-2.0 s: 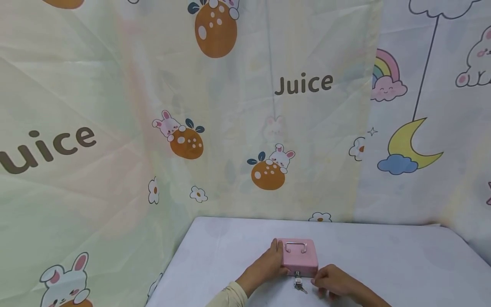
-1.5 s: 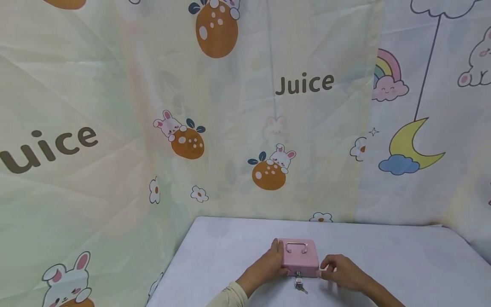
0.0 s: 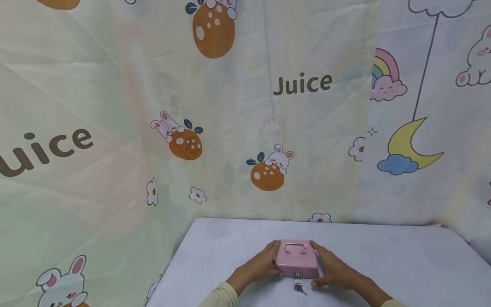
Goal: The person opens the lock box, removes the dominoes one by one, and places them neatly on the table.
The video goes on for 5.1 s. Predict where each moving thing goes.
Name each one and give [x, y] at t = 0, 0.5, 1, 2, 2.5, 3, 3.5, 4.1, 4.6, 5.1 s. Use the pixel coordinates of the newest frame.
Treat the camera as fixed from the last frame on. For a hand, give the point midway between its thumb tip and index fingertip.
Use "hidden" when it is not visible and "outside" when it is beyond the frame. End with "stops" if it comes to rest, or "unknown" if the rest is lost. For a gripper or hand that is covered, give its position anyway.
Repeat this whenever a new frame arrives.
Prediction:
left hand: [284, 259] [284, 259] [284, 259] [284, 258] [284, 256] [285, 254] [285, 250] [284, 244] [283, 239] [282, 236]
right hand: [313, 265] [313, 261] [314, 262] [313, 260] [314, 258] [315, 257] [314, 253] [314, 247] [313, 242] [313, 237]

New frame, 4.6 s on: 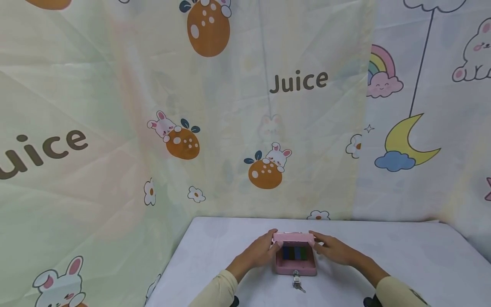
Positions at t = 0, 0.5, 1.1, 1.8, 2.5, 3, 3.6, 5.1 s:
left hand: [282, 237] [280, 234] [278, 232] [277, 230] [278, 232] [276, 236] [281, 250] [286, 259]
right hand: [311, 240] [311, 235] [311, 235] [312, 234] [311, 234] [314, 238] [308, 244] [288, 258]

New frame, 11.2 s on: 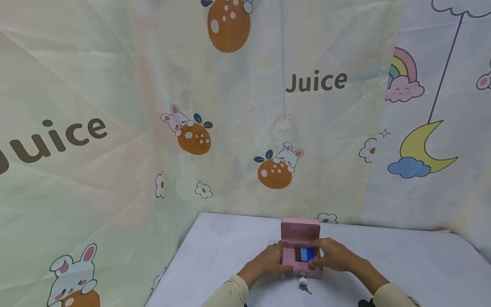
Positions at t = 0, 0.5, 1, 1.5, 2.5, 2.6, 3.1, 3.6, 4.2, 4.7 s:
dark blue domino: [310, 253] [316, 253] [322, 253] [329, 258] [330, 265] [330, 265] stops
right hand: [309, 259] [315, 257] [323, 258] [330, 263] [330, 270] [330, 270] [327, 264] [314, 257] [303, 259] [302, 261]

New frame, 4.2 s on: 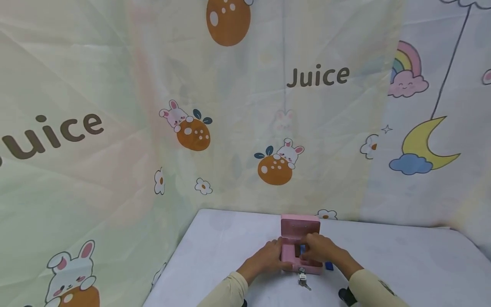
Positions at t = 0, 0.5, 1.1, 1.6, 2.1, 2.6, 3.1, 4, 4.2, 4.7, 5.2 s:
brown domino: [298, 251] [298, 251] [293, 252] [287, 253] [285, 254] [284, 254] [284, 253] [284, 251] [287, 250] [295, 250] [300, 250]
right hand: [302, 255] [301, 257] [295, 256] [288, 257] [287, 257] [288, 258] [286, 257] [285, 254] [287, 255] [294, 257] [300, 256]

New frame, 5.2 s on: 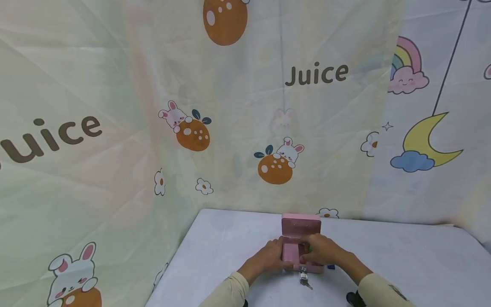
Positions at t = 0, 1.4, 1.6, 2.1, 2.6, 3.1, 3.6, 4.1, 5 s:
brown domino: [302, 249] [322, 248] [327, 249] [335, 252] [338, 259] [339, 260] [340, 265] stops
right hand: [301, 255] [323, 253] [328, 254] [336, 258] [339, 264] [339, 265] [331, 253] [314, 252] [312, 255]

